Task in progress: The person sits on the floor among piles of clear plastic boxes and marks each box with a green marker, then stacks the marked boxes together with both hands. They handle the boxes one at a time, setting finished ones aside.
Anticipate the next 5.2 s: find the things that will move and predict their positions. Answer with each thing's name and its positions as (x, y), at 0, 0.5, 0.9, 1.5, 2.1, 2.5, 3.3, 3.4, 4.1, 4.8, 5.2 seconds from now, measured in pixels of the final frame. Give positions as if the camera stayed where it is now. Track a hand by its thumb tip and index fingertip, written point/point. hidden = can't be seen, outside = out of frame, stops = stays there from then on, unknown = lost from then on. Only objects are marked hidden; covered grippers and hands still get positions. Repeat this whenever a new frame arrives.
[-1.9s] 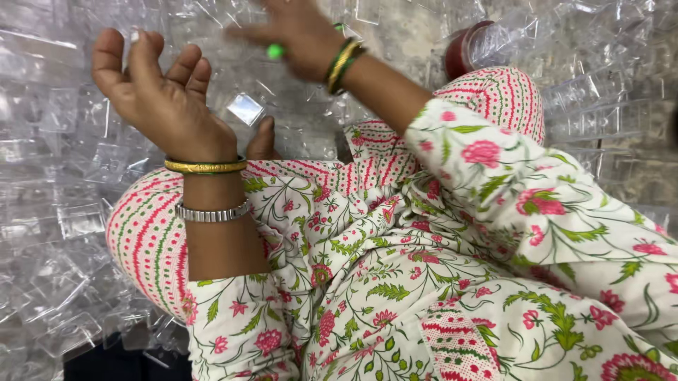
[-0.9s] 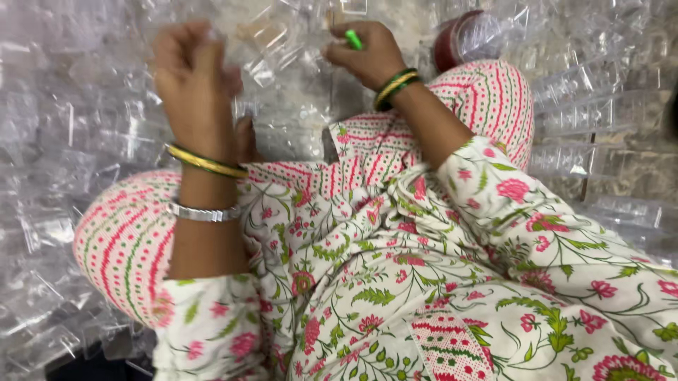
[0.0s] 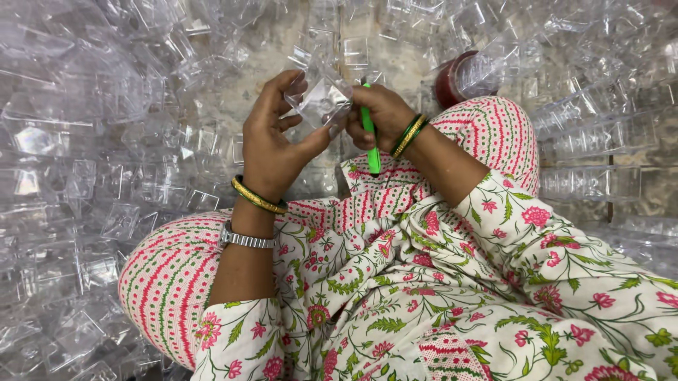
green marker-like cutter: (370, 127) (357, 85) (369, 77) (384, 67) (395, 54) (379, 109) (390, 95) (390, 97) (370, 108) (347, 120) (378, 110)
stack of clear plastic boxes: (318, 97) (317, 106) (323, 109) (287, 104) (275, 103) (321, 109) (331, 104) (331, 106) (306, 125) (322, 171) (312, 155)
clear plastic box: (355, 50) (355, 50) (355, 50) (355, 50) (360, 59) (350, 92) hidden hidden hidden hidden hidden
left hand: (327, 130)/(298, 72) (324, 131)/(297, 79) (327, 135)/(309, 80) (302, 111)/(275, 74) (301, 113)/(270, 83) (340, 139)/(312, 76) (344, 138)/(309, 86) (345, 140)/(310, 89) (276, 90)/(297, 101) (318, 122)/(326, 139) (300, 104)/(305, 119)
right hand: (344, 85)/(344, 115) (362, 68)/(349, 81) (351, 87)/(351, 92) (372, 82)/(374, 78) (367, 66)/(370, 57) (351, 95)/(345, 87) (367, 68)/(352, 59) (366, 68)/(353, 59) (363, 75)/(344, 93) (346, 130)/(345, 120) (349, 127)/(353, 123)

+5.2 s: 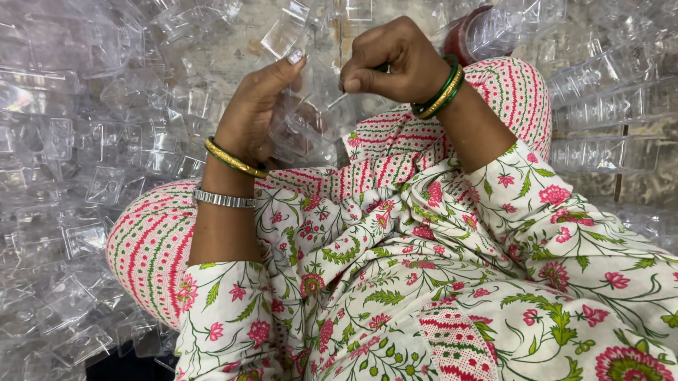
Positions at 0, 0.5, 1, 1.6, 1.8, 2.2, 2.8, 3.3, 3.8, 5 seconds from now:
green marker-like cutter: (379, 70) (336, 74) (375, 28) (380, 25) (390, 4) (383, 19) (357, 63) (379, 14) (337, 26) (355, 42)
stack of clear plastic boxes: (307, 119) (304, 101) (271, 67) (254, 60) (276, 67) (306, 52) (285, 39) (296, 34) (290, 36) (323, 69)
clear plastic box: (359, 8) (359, 8) (359, 8) (357, 32) (358, 12) (314, 19) hidden hidden hidden hidden
left hand: (293, 61)/(299, 78) (285, 54)/(278, 64) (240, 26)/(240, 48) (274, 33)/(248, 46) (304, 70)/(262, 61) (330, 79)/(285, 24) (314, 62)/outside (319, 58)/outside (301, 67)/outside (332, 97)/(306, 32)
right hand: (347, 89)/(352, 84) (340, 66)/(341, 77) (354, 47)/(361, 39) (352, 37)/(371, 5) (351, 23)/outside (343, 29)/outside (273, 72)/(277, 58) outside/(363, 8) (340, 15)/(338, 45) (337, 42)/(345, 46)

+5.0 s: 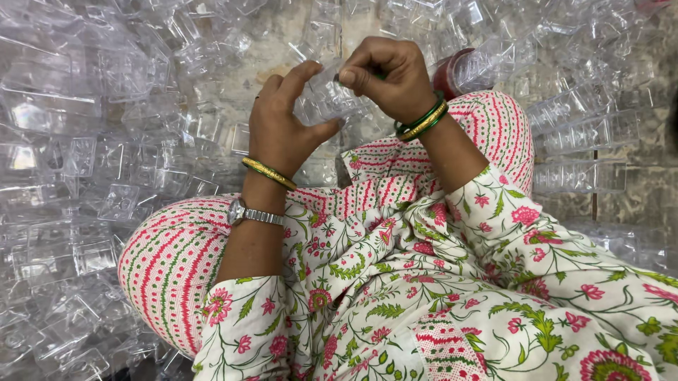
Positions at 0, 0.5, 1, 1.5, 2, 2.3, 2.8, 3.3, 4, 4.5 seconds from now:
green marker-like cutter: (360, 75) (401, 49) (386, 51) (398, 71) (379, 87) (397, 68) (384, 84) (411, 50) (401, 61) (404, 68)
stack of clear plastic boxes: (331, 97) (302, 72) (285, 77) (312, 102) (318, 92) (321, 79) (317, 82) (312, 82) (332, 73) (331, 69)
clear plastic box: hidden (348, 96) (342, 75) (346, 52) (326, 61) hidden hidden hidden hidden hidden
clear plastic box: hidden hidden hidden hidden hidden hidden (371, 84) (336, 58) hidden hidden
left hand: (337, 123)/(317, 66) (317, 92)/(278, 49) (305, 96)/(259, 64) (327, 130)/(295, 96) (333, 117)/(302, 72) (335, 117)/(304, 66) (337, 108)/(290, 54) (330, 110)/(290, 67) (329, 114)/(285, 46) (318, 99)/(275, 37)
right hand: (345, 75)/(351, 78) (371, 56)/(387, 53) (357, 64)/(354, 50) (374, 49)/(372, 30) (359, 66)/(351, 72) (360, 66)/(366, 23) (377, 94)/(387, 67) (379, 51)/(373, 45) (360, 103)/(361, 17) (366, 93)/(375, 20)

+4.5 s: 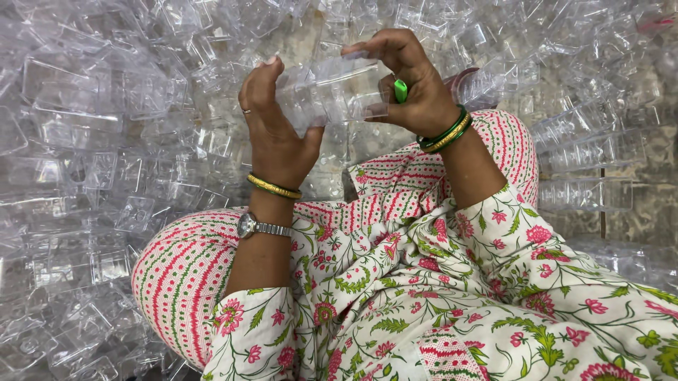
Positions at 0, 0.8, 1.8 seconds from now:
green marker-like cutter: (400, 91) (402, 126) (561, 255)
stack of clear plastic boxes: (331, 92) (354, 104) (552, 230)
left hand: (320, 119)/(277, 65) (318, 145)/(287, 78) (281, 124)/(251, 84)
right hand: (365, 114)/(372, 47) (362, 154)/(381, 93) (524, 244)/(570, 226)

